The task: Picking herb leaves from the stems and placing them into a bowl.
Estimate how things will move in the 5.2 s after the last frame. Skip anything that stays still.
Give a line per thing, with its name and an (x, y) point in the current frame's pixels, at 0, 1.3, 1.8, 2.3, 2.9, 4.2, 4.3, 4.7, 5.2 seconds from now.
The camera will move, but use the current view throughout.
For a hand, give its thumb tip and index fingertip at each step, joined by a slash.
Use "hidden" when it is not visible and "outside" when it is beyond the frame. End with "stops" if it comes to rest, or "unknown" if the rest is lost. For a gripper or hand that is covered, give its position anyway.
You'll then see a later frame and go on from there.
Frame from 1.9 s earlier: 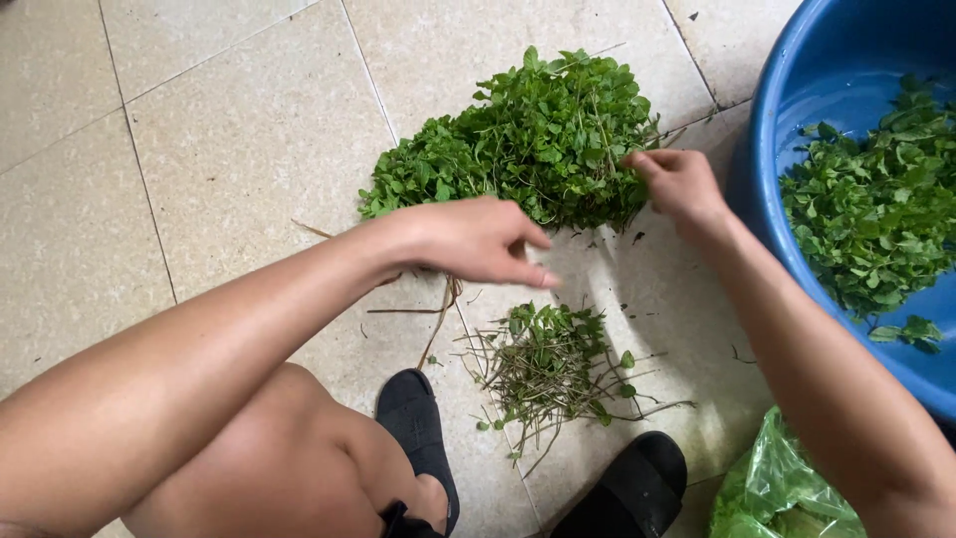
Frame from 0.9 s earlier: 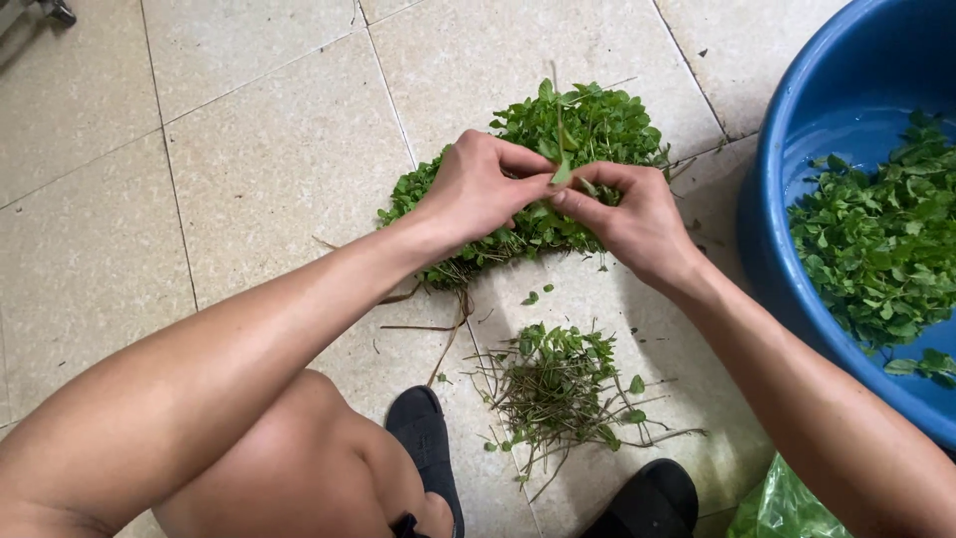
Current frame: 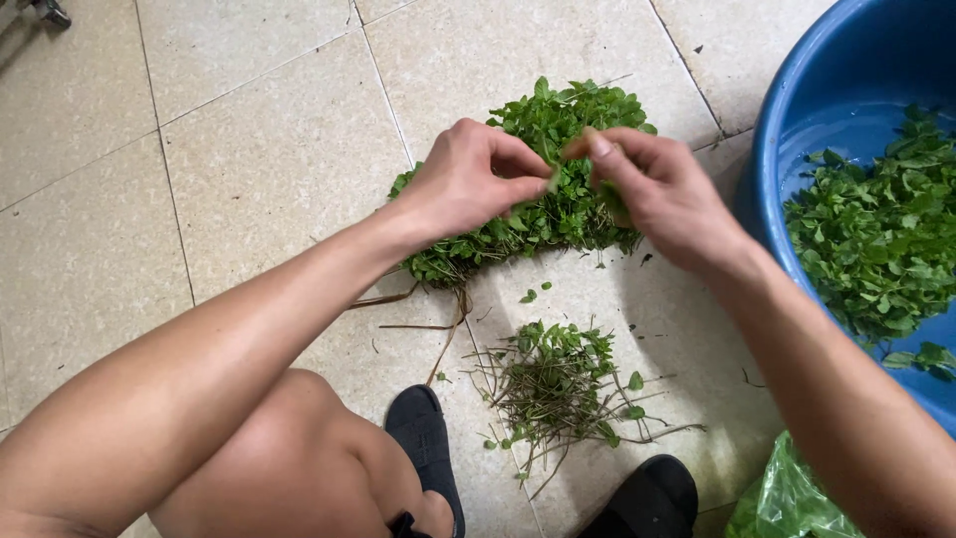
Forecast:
leafy herb sprig: (556, 176) (552, 136) (569, 157) hidden hidden hidden hidden hidden hidden
leafy herb sprig: hidden hidden hidden hidden (619, 199) (574, 151) (567, 159) (561, 156) (572, 160)
handful of picked herb leaves: (612, 202) (597, 206) (600, 218) (670, 206) hidden (671, 154) (668, 161) (624, 176) (614, 196)
left hand: (542, 186)/(544, 179) (550, 131)/(553, 132) (569, 155)/(556, 160) (536, 338)/(535, 293) (557, 305)/(551, 261) (536, 180)/(533, 176) (527, 170)/(529, 168) (541, 168)/(541, 170) (535, 173)/(530, 172)
right hand: (592, 143)/(577, 168) (573, 151)/(547, 164) (574, 159)/(561, 180) (668, 166)/(652, 183) (618, 203)/(620, 198) (617, 127)/(612, 134) (622, 128)/(617, 143) (565, 153)/(564, 131) (614, 184)/(610, 201)

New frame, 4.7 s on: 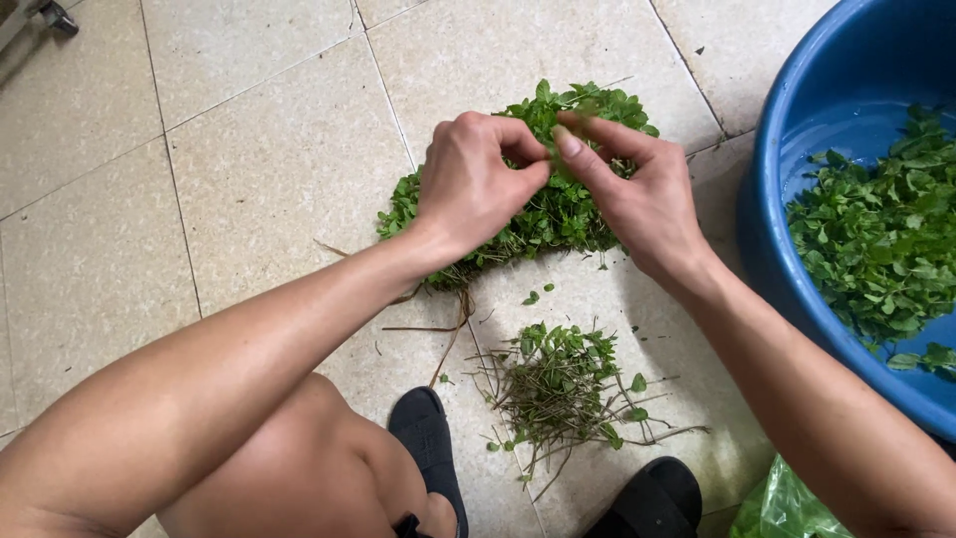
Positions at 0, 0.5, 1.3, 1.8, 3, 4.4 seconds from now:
leafy herb sprig: (559, 149) (570, 154) (558, 146) (552, 133) (538, 123) (537, 120)
handful of picked herb leaves: (623, 169) (613, 189) (597, 222) hidden hidden hidden
left hand: (539, 162)/(539, 164) (532, 167)/(527, 166) (547, 132)/(553, 140) (554, 134)/(551, 141) (539, 115)/(539, 114) (549, 122)/(538, 120)
right hand: (562, 146)/(562, 124) (612, 177)/(610, 195) (577, 151)/(553, 170) (563, 165)/(552, 182) (570, 166)/(560, 175) (563, 179)/(549, 185)

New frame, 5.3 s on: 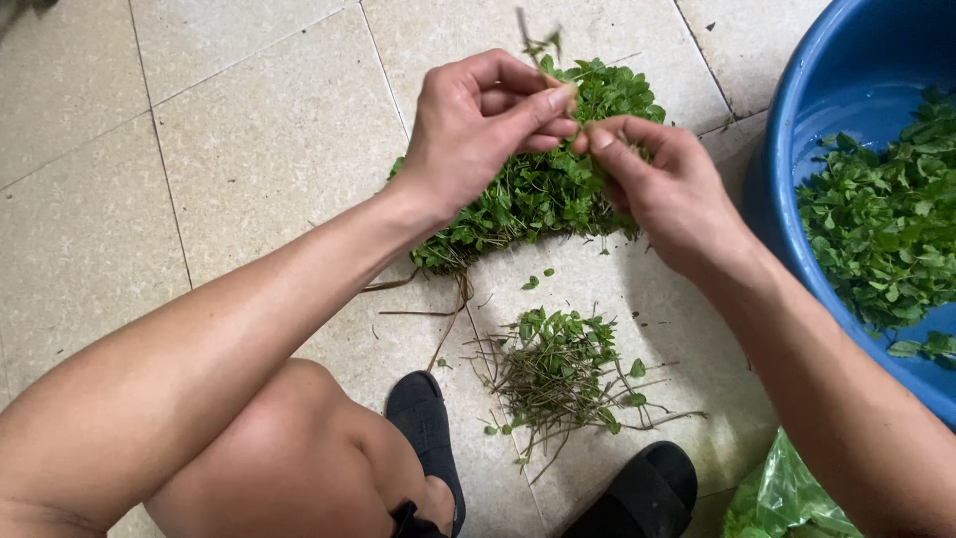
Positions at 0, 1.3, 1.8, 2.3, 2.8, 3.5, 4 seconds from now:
leafy herb sprig with brown stem: hidden (589, 83) (578, 167) (554, 144) (570, 157) (576, 152) (553, 158)
handful of picked herb leaves: (627, 164) (693, 148) (657, 179) (669, 165) (694, 164) (699, 156) (703, 150)
left hand: (557, 92)/(560, 91) (560, 144)/(567, 131) (553, 176)/(556, 155) (554, 322)/(530, 289) (515, 153)/(524, 143) (547, 178)/(548, 170) (534, 179)/(531, 177)
right hand: (594, 139)/(574, 154) (646, 127)/(639, 136) (602, 181)/(610, 169) (611, 168)/(615, 158) (637, 177)/(637, 163) (628, 125)/(605, 152) (638, 158)/(637, 179)

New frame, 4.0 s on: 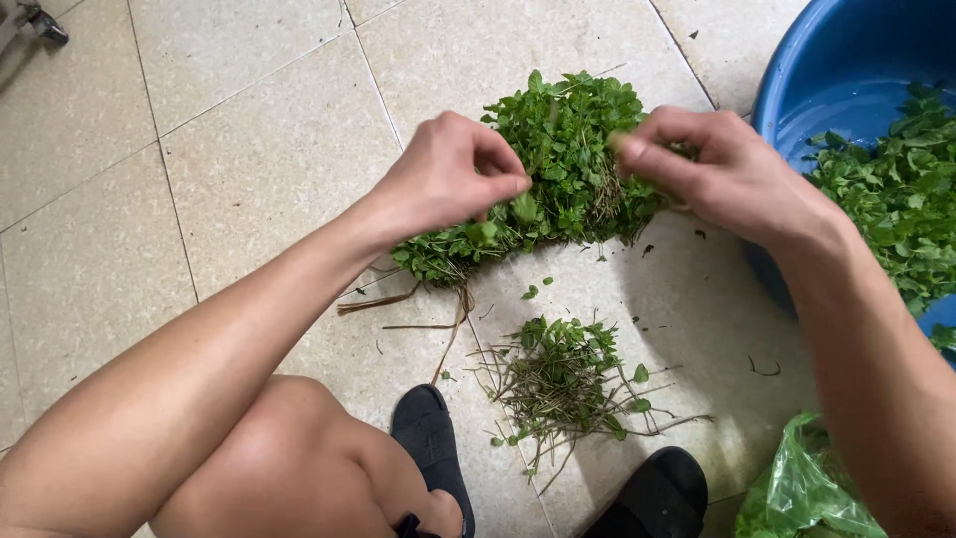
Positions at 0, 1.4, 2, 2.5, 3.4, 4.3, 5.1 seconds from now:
leafy herb sprig with brown stem: (538, 167) (541, 139) (540, 136) (532, 120) (577, 184) hidden hidden
thin, sparsely leaved herb stem: hidden hidden (679, 146) (679, 146) hidden (682, 171) (572, 176)
handful of picked herb leaves: (681, 152) (607, 206) hidden hidden (664, 153) hidden hidden
left hand: (521, 188)/(518, 186) (534, 139)/(531, 125) (535, 131)/(536, 124) (527, 118)/(525, 114) (574, 181)/(558, 184) (545, 288)/(546, 243) (552, 170)/(567, 144)
right hand: (618, 163)/(621, 183) (563, 159)/(543, 155) (551, 160)/(536, 173) (563, 161)/(554, 153) (670, 115)/(657, 123) (672, 197)/(673, 170) (592, 195)/(607, 209)

